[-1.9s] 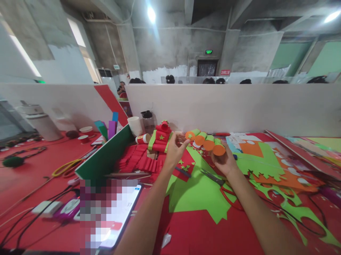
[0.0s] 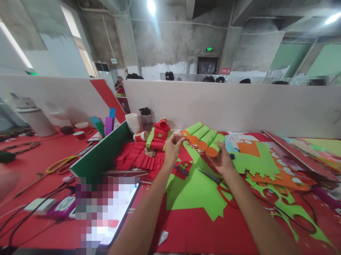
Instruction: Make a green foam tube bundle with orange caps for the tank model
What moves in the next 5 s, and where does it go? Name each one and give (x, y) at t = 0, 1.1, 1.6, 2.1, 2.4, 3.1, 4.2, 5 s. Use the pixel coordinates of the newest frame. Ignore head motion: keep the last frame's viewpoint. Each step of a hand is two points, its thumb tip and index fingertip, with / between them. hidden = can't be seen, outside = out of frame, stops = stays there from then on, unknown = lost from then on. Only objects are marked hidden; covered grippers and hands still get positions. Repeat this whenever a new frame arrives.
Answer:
green foam tube bundle with orange caps: (203, 138) (211, 138) (204, 139) (203, 140) (204, 140) (204, 139) (203, 140) (209, 139)
left hand: (186, 138)/(183, 138) (174, 136)/(168, 137) (187, 137)/(184, 136) (182, 136)/(181, 137) (183, 136)/(182, 136) (180, 136)/(177, 134) (187, 138)/(184, 136) (184, 169)/(185, 166)
right hand: (216, 142)/(214, 139) (225, 139)/(218, 140) (218, 142)/(215, 140) stops

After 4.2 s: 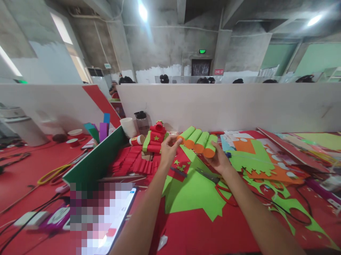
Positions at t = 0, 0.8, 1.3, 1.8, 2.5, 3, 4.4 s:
green foam tube bundle with orange caps: (198, 140) (205, 139) (201, 141) (198, 145) (199, 143) (202, 140) (191, 143)
small green foam star: hidden hidden hidden hidden (182, 166) (182, 164) (188, 153)
left hand: (182, 139)/(180, 137) (182, 170)/(183, 167) (179, 171)/(183, 168) (178, 171)/(183, 169) (180, 170)/(183, 167) (179, 166)/(181, 167) (185, 157)/(189, 158)

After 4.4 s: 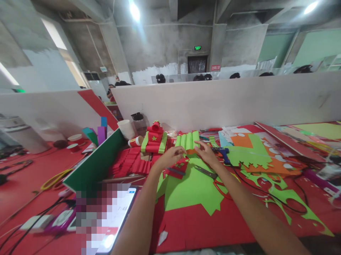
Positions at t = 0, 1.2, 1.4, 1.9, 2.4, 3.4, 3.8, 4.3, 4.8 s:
blue hot glue gun: (223, 153) (223, 153) (223, 153) (223, 153) (223, 153) (221, 151) (222, 151) (222, 138) (218, 128)
left hand: (182, 156)/(186, 156) (186, 154)/(185, 153) (189, 154)/(188, 154) (189, 152)/(188, 153) (189, 152)/(188, 156) (184, 154)/(181, 159) (183, 155)/(180, 160) (185, 154)/(181, 159) (189, 151)/(188, 153)
right hand: (195, 148)/(194, 143) (194, 150)/(192, 148) (189, 153)/(188, 149) (191, 151)/(190, 147) (190, 152)/(190, 148) (222, 151)/(228, 155) (222, 156)/(229, 159) (223, 144)/(228, 148) (220, 138)/(221, 136)

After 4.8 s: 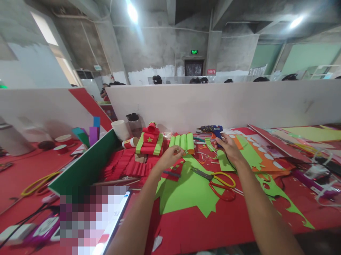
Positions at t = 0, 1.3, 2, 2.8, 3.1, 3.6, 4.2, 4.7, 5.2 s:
small green foam star: (185, 152) (179, 141) (182, 139) (176, 137) (178, 138) (181, 142) (182, 147) stops
blue hot glue gun: (213, 130) (205, 134) (203, 135) (203, 136) (209, 135) (208, 151) (213, 139) (206, 142) (202, 144)
left hand: (185, 152)/(184, 155) (179, 143)/(176, 144) (178, 142)/(179, 141) (172, 140)/(173, 138) (173, 140)/(174, 140) (178, 142)/(176, 143) (181, 148)/(180, 152) stops
right hand: (216, 139)/(216, 137) (204, 146)/(205, 142) (203, 145)/(204, 144) (203, 146)/(203, 141) (210, 147)/(210, 144) (210, 159)/(207, 151) (211, 145)/(213, 152) (203, 147)/(204, 150) (199, 149)/(200, 151)

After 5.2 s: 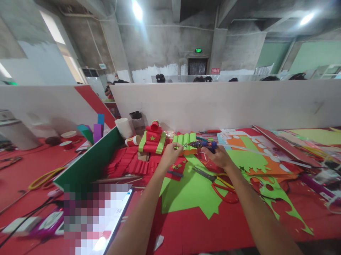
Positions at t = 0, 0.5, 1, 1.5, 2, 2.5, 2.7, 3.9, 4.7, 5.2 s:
small green foam star: (185, 147) (184, 146) (185, 147) (185, 147) (185, 147) (185, 148) (185, 147) (203, 150) (202, 148) (199, 149)
blue hot glue gun: (206, 145) (213, 138) (216, 135) (217, 137) (218, 137) (218, 137) (219, 136) (195, 142) (193, 143) (192, 142)
left hand: (184, 148)/(183, 150) (184, 147)/(182, 150) (184, 149)/(183, 151) (185, 149)/(183, 152) (184, 149)/(183, 152) (184, 149)/(183, 152) (185, 149)/(183, 152) (201, 152)/(201, 155) (199, 151)/(199, 155) (198, 150)/(198, 154)
right hand: (203, 149)/(203, 152) (220, 138)/(208, 146) (226, 134)/(221, 134) (235, 134)/(226, 129) (232, 133)/(222, 129) (232, 133)/(224, 129) (231, 134)/(226, 130) (206, 141)/(206, 140) (205, 141)/(207, 140) (202, 142)/(200, 141)

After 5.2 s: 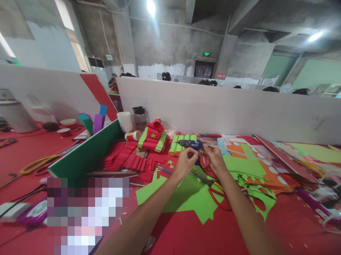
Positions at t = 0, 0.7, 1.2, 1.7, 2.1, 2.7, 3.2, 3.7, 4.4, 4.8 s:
small green foam star: (200, 152) (198, 150) (183, 145) stops
blue hot glue gun: (193, 145) (206, 140) (212, 141) (205, 147) (202, 149) stops
left hand: (199, 153)/(198, 156) (198, 152)/(196, 155) (182, 146)/(181, 149) stops
right hand: (204, 146)/(202, 144) (209, 143)/(207, 142) (208, 145)/(208, 154) (201, 151)/(200, 153) (198, 152)/(198, 151) stops

